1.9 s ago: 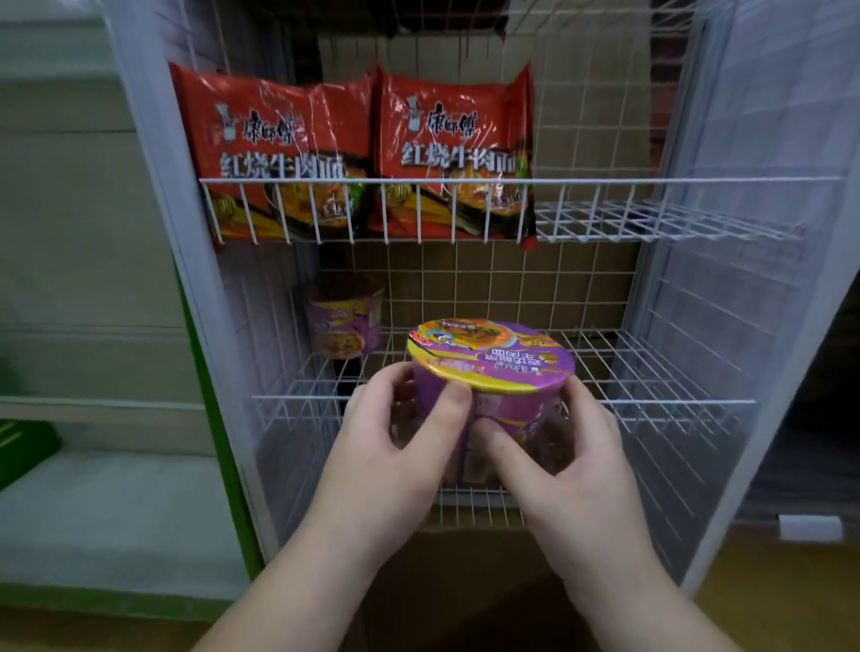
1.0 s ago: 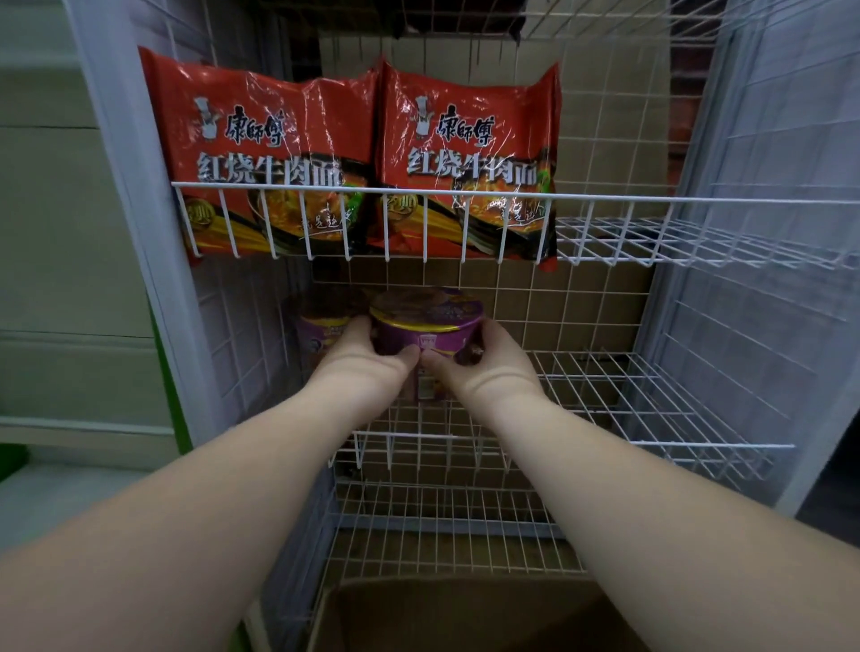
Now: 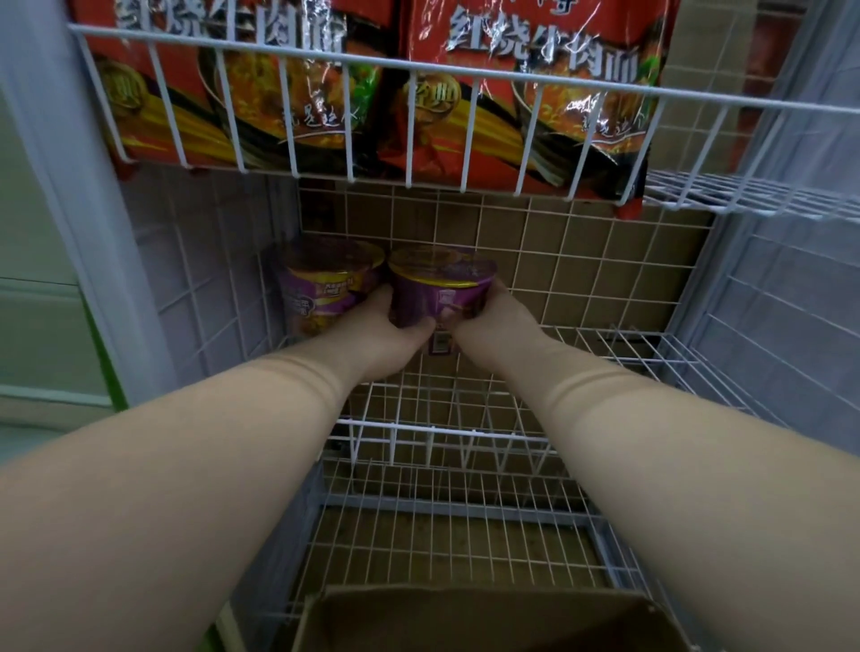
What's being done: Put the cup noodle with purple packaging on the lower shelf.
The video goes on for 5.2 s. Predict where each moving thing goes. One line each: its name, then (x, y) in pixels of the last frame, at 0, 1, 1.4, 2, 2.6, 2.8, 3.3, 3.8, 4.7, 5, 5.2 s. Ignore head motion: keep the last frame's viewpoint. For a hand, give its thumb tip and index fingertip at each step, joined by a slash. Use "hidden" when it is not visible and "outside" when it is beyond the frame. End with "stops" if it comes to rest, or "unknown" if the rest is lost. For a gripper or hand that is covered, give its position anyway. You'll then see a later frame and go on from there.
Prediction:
left hand: (436, 314)/(406, 283) (523, 383)/(532, 343) outside/(532, 595) outside outside outside outside outside/(459, 649) (500, 622)/(451, 546) (478, 568)/(497, 508) (417, 493)/(515, 457)
right hand: (448, 314)/(475, 289) (545, 391)/(561, 335) outside/(563, 588) outside outside outside outside outside outside/(613, 612) outside/(708, 526) outside/(718, 482)

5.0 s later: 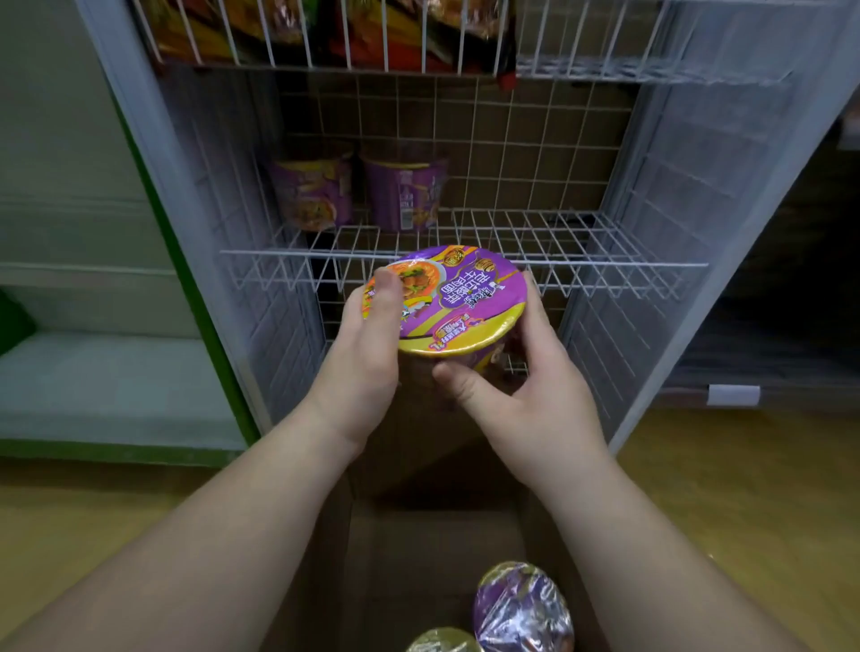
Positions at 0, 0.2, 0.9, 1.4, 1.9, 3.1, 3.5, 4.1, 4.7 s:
purple cup noodle: (445, 309) (448, 280) (391, 198) (330, 192) (318, 214) (278, 228) stops
left hand: (386, 263)/(418, 278) (356, 233)/(421, 238) (341, 178)/(329, 119) (324, 183)/(249, 132) (316, 212)/(258, 194) (346, 260)/(335, 223) (462, 374)/(459, 319) (512, 514)/(496, 465) (508, 614)/(495, 583)
right hand: (438, 367)/(524, 263) (449, 320)/(520, 231) (431, 176)/(448, 129) (335, 180)/(365, 149) (321, 212)/(350, 189) (386, 261)/(408, 228) (468, 377)/(494, 335) (515, 507)/(545, 487) (513, 602)/(557, 586)

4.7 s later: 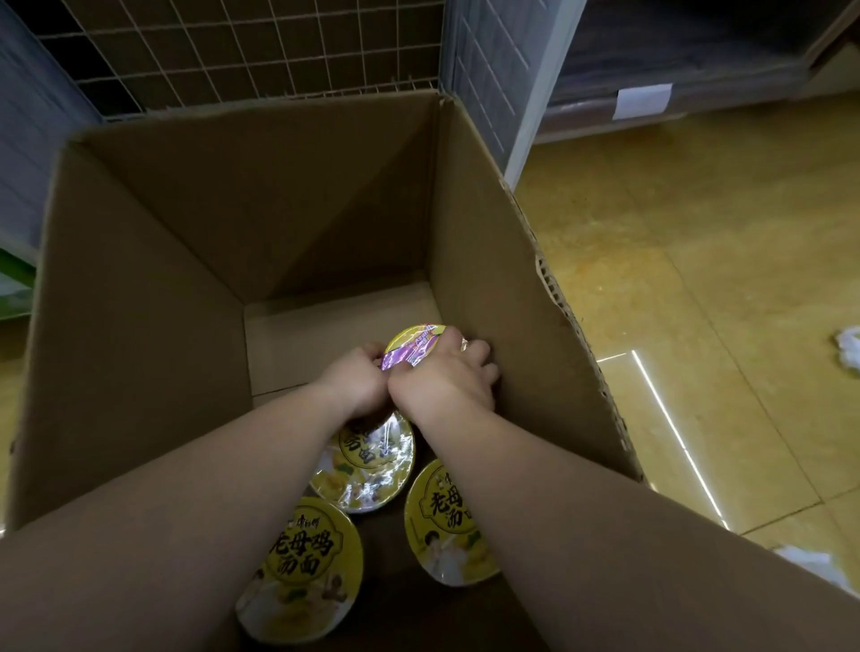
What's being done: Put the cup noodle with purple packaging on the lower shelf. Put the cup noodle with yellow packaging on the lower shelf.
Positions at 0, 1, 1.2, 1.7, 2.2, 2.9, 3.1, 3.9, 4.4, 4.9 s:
purple cup noodle: (422, 354) (374, 264) (346, 233) outside hidden outside outside outside outside outside
left hand: (404, 372)/(393, 350) (333, 257)/(329, 241) (297, 224)/(294, 205) outside unknown
right hand: (403, 361)/(450, 335) (397, 273)/(436, 223) (381, 240)/(413, 180) (155, 8)/outside unknown

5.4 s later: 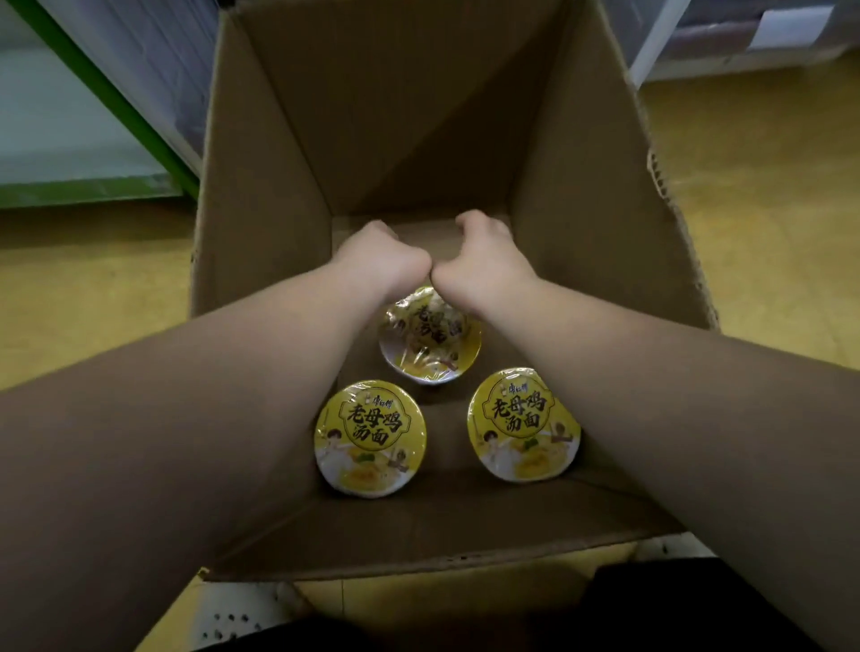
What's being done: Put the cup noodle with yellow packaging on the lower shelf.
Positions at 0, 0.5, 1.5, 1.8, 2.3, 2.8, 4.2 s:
yellow cup noodle: (430, 335) (432, 330) outside outside hidden hidden outside
left hand: (416, 260)/(395, 234) (422, 319)/(399, 318) outside outside unknown
right hand: (437, 262)/(460, 213) (449, 333)/(474, 295) outside outside unknown

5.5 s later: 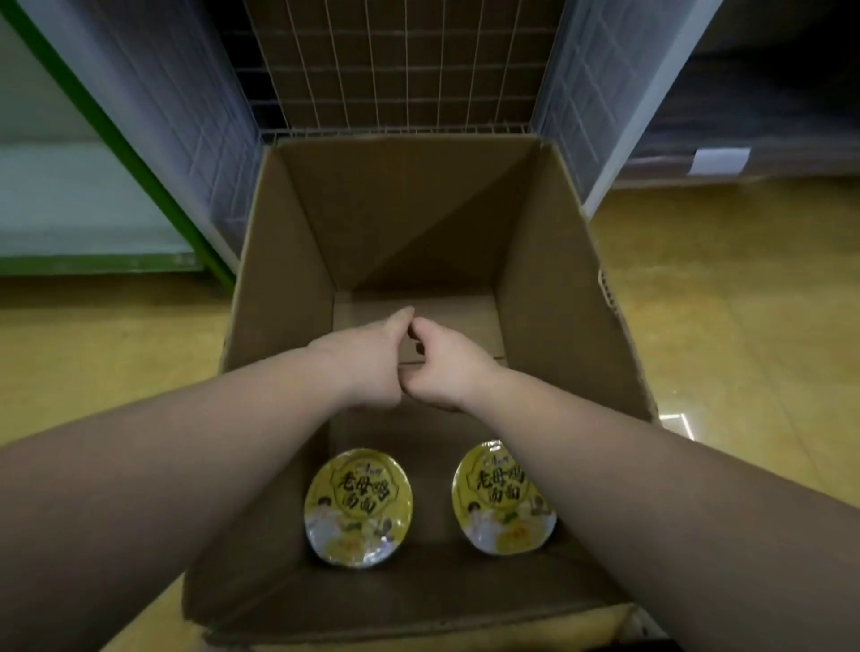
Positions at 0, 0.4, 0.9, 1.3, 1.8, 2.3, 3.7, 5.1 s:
yellow cup noodle: (357, 507) (357, 507) (367, 497) (399, 393) (418, 212) outside outside outside
left hand: (386, 387)/(413, 299) (369, 474)/(370, 470) (365, 445)/(359, 440) (400, 335)/(379, 335) (387, 182)/(377, 174) outside outside (451, 161)/(436, 124)
right hand: (395, 373)/(405, 314) (397, 462)/(402, 458) (396, 464)/(398, 468) (424, 362)/(422, 361) (468, 196)/(458, 186) outside outside (471, 147)/(492, 123)

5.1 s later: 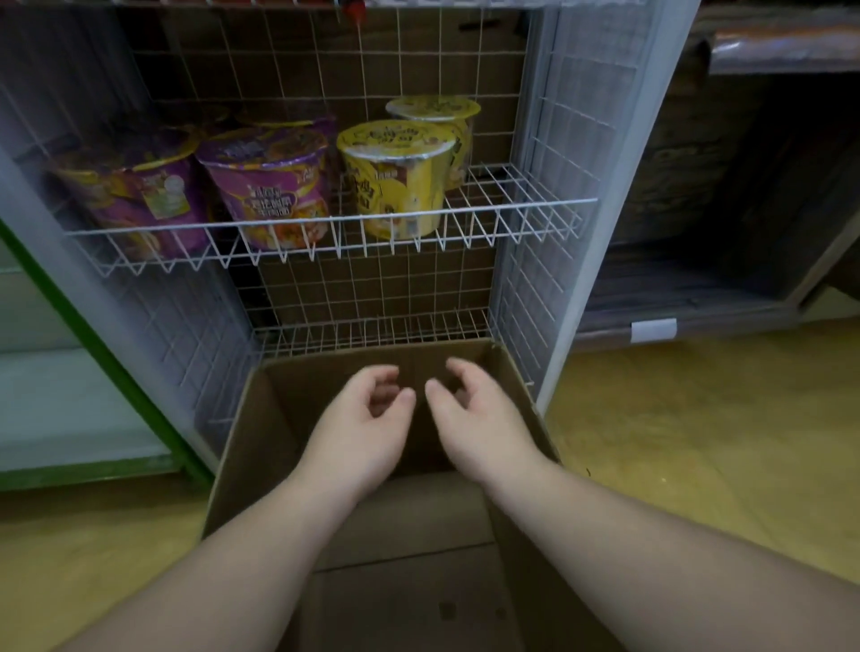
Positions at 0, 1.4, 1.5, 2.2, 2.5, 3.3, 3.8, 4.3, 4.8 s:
yellow cup noodle: hidden hidden outside (441, 625) (425, 492) (526, 77) (525, 136) (518, 135) (517, 138)

